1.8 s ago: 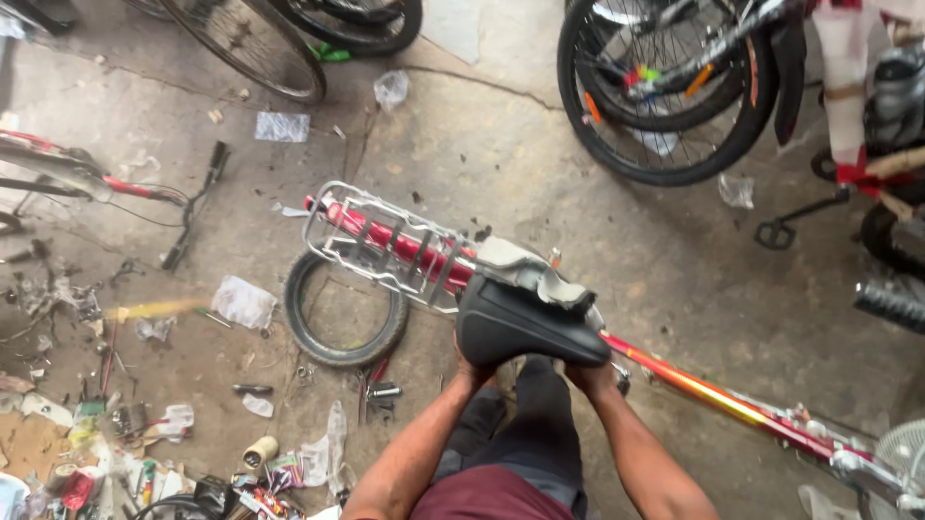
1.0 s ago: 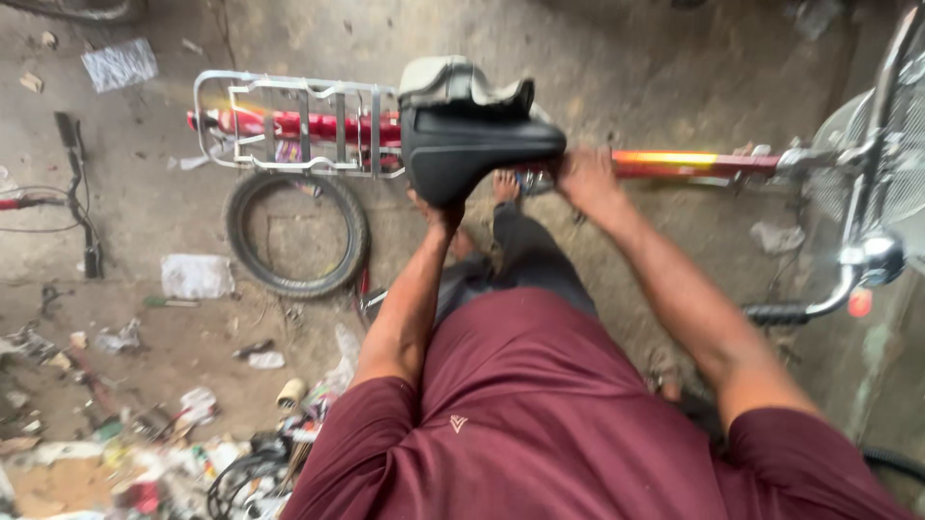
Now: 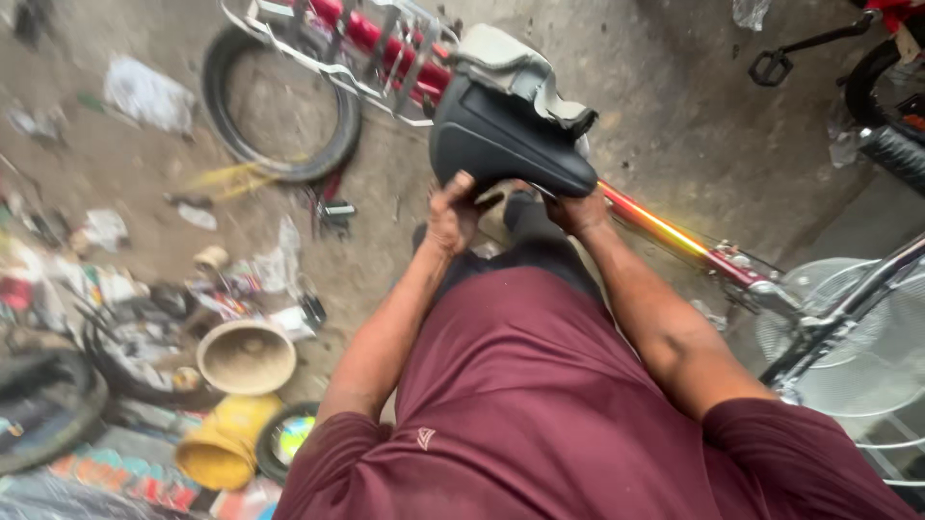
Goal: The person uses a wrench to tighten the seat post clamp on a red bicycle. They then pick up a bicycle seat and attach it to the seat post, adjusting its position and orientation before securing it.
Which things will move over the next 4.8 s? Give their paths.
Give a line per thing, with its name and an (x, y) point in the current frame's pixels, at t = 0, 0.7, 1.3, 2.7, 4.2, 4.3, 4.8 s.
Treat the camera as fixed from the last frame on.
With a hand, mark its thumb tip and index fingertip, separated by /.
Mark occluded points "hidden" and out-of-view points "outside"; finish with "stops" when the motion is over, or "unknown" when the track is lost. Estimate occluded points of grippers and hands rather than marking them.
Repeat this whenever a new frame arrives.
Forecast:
left hand: (467, 184)/(478, 171) (462, 152)/(488, 140) (500, 212)/(495, 209) (479, 171)/(487, 166) (490, 207)/(486, 210) (502, 196)/(498, 198) (542, 165)/(550, 147)
right hand: (546, 193)/(543, 179) (528, 186)/(533, 164) (544, 183)/(550, 179) (544, 190)/(550, 185) (546, 190)/(549, 183) (547, 190)/(551, 180) (645, 204)/(641, 189)

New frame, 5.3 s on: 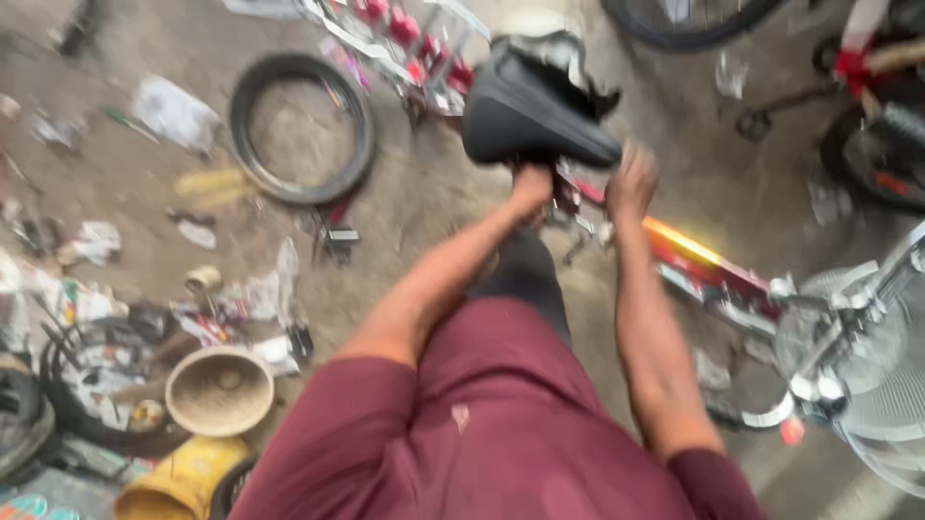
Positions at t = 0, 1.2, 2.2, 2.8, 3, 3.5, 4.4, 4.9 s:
metal ring wrench: hidden (559, 196) hidden hidden hidden hidden hidden (548, 175)
black bicycle saddle: (532, 116) (534, 140) (538, 136) (540, 141) (540, 136) (566, 139) (544, 131) (541, 129)
left hand: (554, 162)/(555, 152) (483, 104)/(451, 78) (525, 84)/(473, 59) (516, 86)/(470, 62) (513, 89)/(469, 62) (539, 90)/(488, 62) (522, 74)/(474, 51) (517, 65)/(473, 49)
right hand: (622, 157)/(624, 151) (563, 196)/(572, 190) (550, 195)/(557, 179) (547, 196)/(563, 185) (553, 194)/(563, 190) (555, 185)/(553, 170) (553, 193)/(551, 175) (554, 189)/(561, 178)

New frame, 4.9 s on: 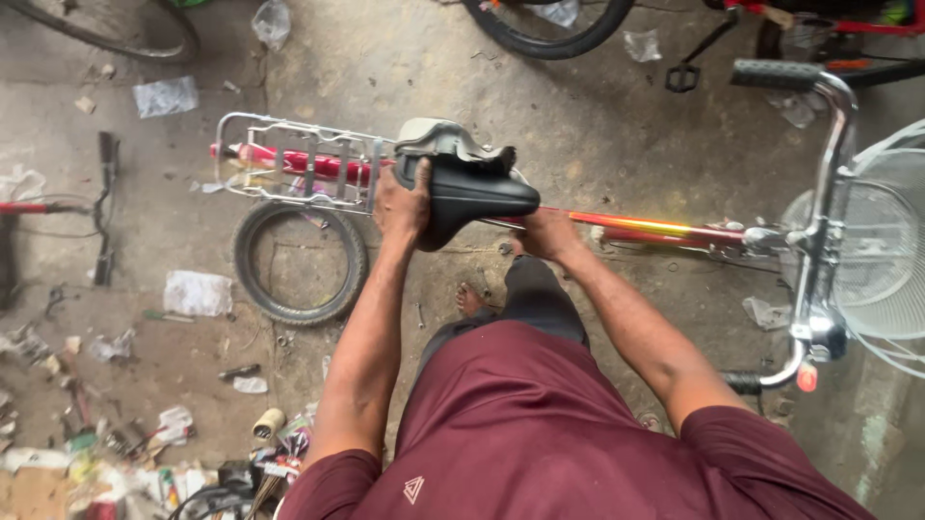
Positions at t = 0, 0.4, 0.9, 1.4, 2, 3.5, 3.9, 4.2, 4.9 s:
metal ring wrench: (503, 222) (499, 222) (494, 222) (490, 222) (465, 240) (520, 194) (527, 201) (528, 192) (536, 208)
black bicycle saddle: (465, 196) (468, 192) (473, 198) (471, 200) (448, 225) hidden hidden hidden hidden
grey and brown Atlas seat cover: (451, 143) (451, 143) (451, 143) (451, 143) (446, 179) (425, 194) (430, 190) (429, 192) (435, 205)
left hand: (427, 159)/(395, 161) (429, 158)/(399, 159) (431, 160)/(397, 160) (438, 157)/(411, 126) (402, 194)/(409, 168) (391, 266)/(397, 245) (421, 249)/(433, 245) (449, 236)/(451, 227) (462, 257)/(475, 263)
right hand: (513, 231)/(515, 220) (531, 222)/(525, 217) (505, 223)/(507, 215) (514, 227)/(502, 219) (470, 248)/(462, 245) (507, 178)/(509, 189) (512, 180)/(511, 188) (520, 155)/(518, 183) (526, 188)/(527, 206)

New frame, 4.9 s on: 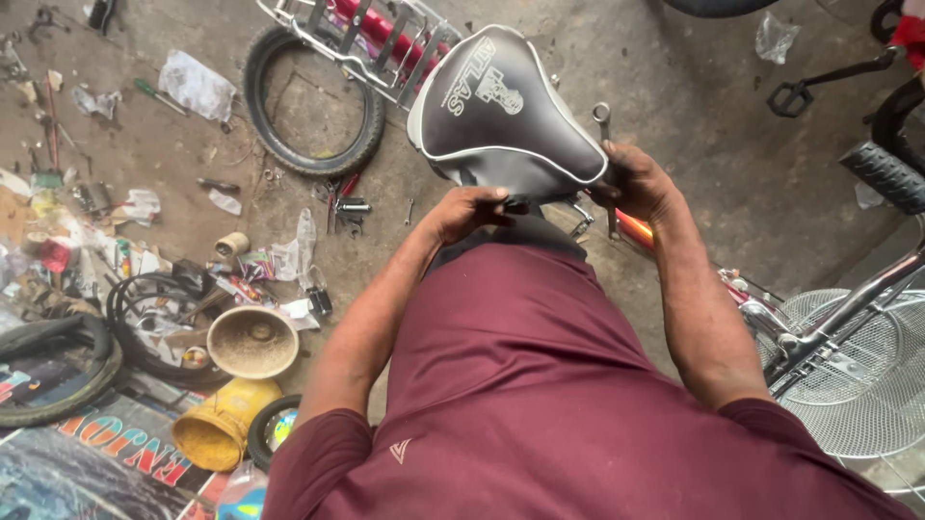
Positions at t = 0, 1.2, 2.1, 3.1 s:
metal ring wrench: (607, 170) hidden (628, 158) (563, 250)
grey and brown Atlas seat cover: (500, 118) (480, 110) (477, 75) hidden
left hand: (501, 189)/(511, 202) (397, 111)/(417, 127) (610, 134)/(579, 102) (483, 230)/(486, 234)
right hand: (608, 143)/(598, 164) (515, 38)/(514, 15) (614, 133)/(608, 142) (557, 255)/(565, 249)

